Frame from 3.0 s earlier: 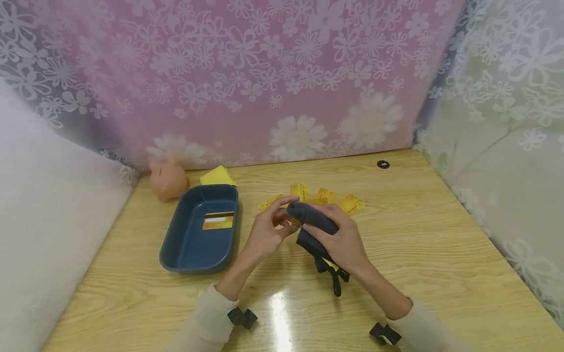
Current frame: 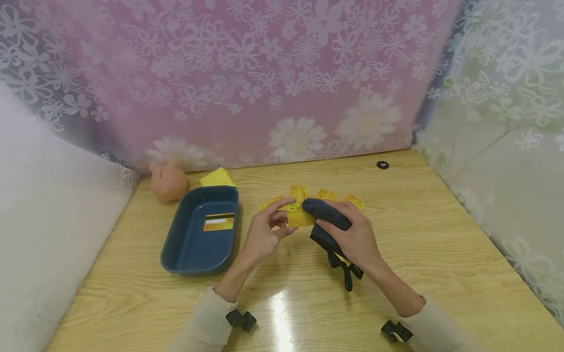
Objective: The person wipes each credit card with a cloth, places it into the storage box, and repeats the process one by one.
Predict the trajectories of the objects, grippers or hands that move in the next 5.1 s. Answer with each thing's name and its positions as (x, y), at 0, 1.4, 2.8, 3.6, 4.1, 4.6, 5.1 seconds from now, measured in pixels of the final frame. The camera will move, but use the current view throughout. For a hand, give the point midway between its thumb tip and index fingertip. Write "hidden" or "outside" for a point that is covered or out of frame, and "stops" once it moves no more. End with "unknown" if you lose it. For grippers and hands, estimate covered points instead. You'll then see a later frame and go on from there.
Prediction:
dark navy cloth with yellow trim: (330, 234) (362, 222) (357, 224) (329, 236) (311, 242) (316, 236) (331, 225)
right hand: (325, 212) (361, 199) (355, 201) (325, 213) (305, 220) (311, 214) (328, 203)

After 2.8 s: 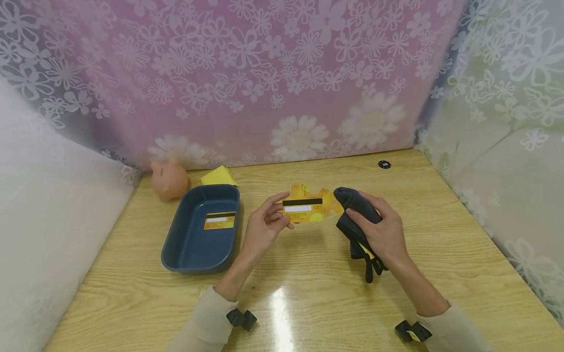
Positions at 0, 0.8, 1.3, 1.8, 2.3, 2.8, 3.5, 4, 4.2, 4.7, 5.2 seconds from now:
dark navy cloth with yellow trim: (359, 224) (331, 236) (312, 241) (317, 235) (333, 225) (349, 216) (311, 226) (304, 217) (306, 216) (323, 208) (337, 197)
yellow credit card: (303, 210) (302, 209) (310, 206) (304, 214) (302, 210) (303, 207) (305, 199) (307, 190) (298, 197) (294, 195) (296, 193)
left hand: (296, 206) (303, 209) (303, 211) (302, 212) (299, 211) (298, 206) (300, 202) (295, 196) (294, 195) (290, 195) (288, 193)
right hand: (358, 200) (327, 212) (306, 220) (312, 214) (330, 203) (348, 194) (306, 204) (301, 197) (304, 194) (319, 187) (337, 175)

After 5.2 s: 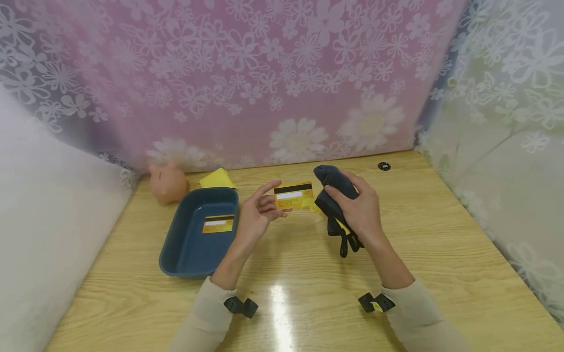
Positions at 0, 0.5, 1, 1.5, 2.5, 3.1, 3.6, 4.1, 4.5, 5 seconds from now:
dark navy cloth with yellow trim: (336, 200) (308, 219) (302, 225) (312, 218) (349, 194) (356, 191) stops
yellow credit card: (294, 197) (292, 200) (305, 194) (290, 199) (246, 186) (223, 198) (215, 215) (219, 223) stops
left hand: (287, 196) (291, 197) (292, 200) (288, 196) (238, 184) (214, 195) (207, 213) (212, 222) (213, 219) (216, 207)
right hand: (336, 178) (305, 197) (297, 204) (307, 197) (352, 169) stops

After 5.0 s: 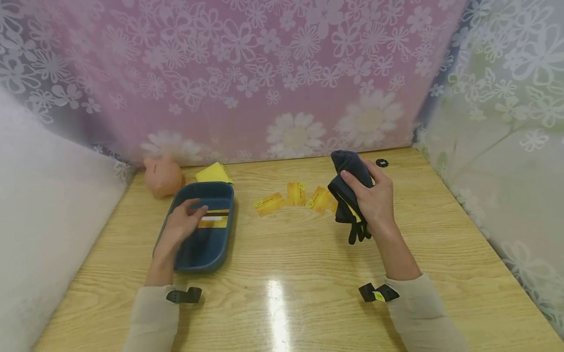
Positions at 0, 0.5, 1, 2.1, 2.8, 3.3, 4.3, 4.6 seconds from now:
dark navy cloth with yellow trim: (351, 189) (351, 188) (352, 188) (352, 188) (352, 188) (350, 189) (301, 218) (299, 219)
yellow credit card: (270, 203) (270, 203) (270, 203) (271, 205) (276, 207) (286, 201) (299, 184) (302, 186)
left hand: (211, 202) (247, 185) (278, 191) (271, 209) (275, 209) (282, 199) (290, 191) (293, 192)
right hand: (353, 164) (353, 162) (354, 162) (353, 162) (353, 162) (351, 163) (297, 196) (296, 198)

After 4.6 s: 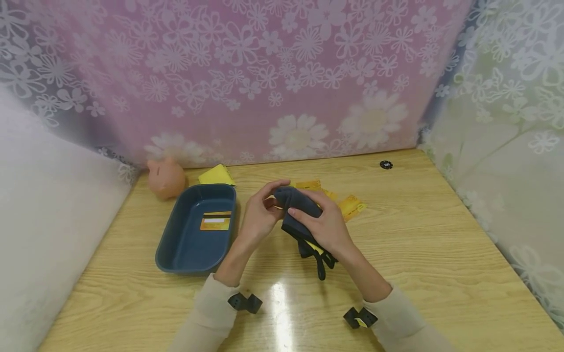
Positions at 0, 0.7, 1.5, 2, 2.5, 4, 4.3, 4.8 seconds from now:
dark navy cloth with yellow trim: (301, 222) (318, 211) (334, 200) (307, 218) (303, 222) (341, 199) (331, 204) (304, 223)
yellow credit card: (304, 189) (294, 194) (294, 189) (297, 187) (301, 187) (295, 191) (295, 191) (300, 186)
right hand: (298, 201) (315, 189) (336, 176) (305, 195) (300, 199) (342, 174) (331, 179) (301, 199)

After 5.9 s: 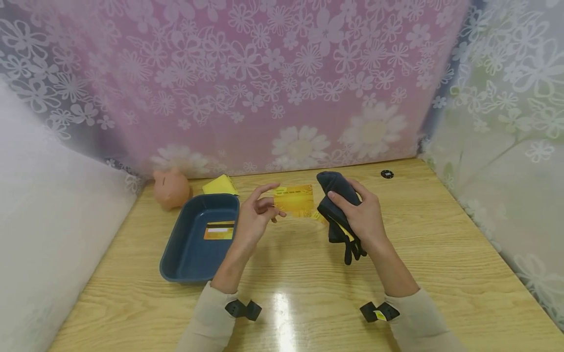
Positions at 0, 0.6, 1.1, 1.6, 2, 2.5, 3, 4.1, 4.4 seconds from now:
dark navy cloth with yellow trim: (338, 208) (336, 209) (336, 209) (335, 209) (335, 209) (325, 216) (305, 230) (341, 222) (349, 222)
right hand: (339, 184) (337, 185) (337, 185) (337, 184) (336, 184) (324, 191) (301, 207) (337, 199) (346, 198)

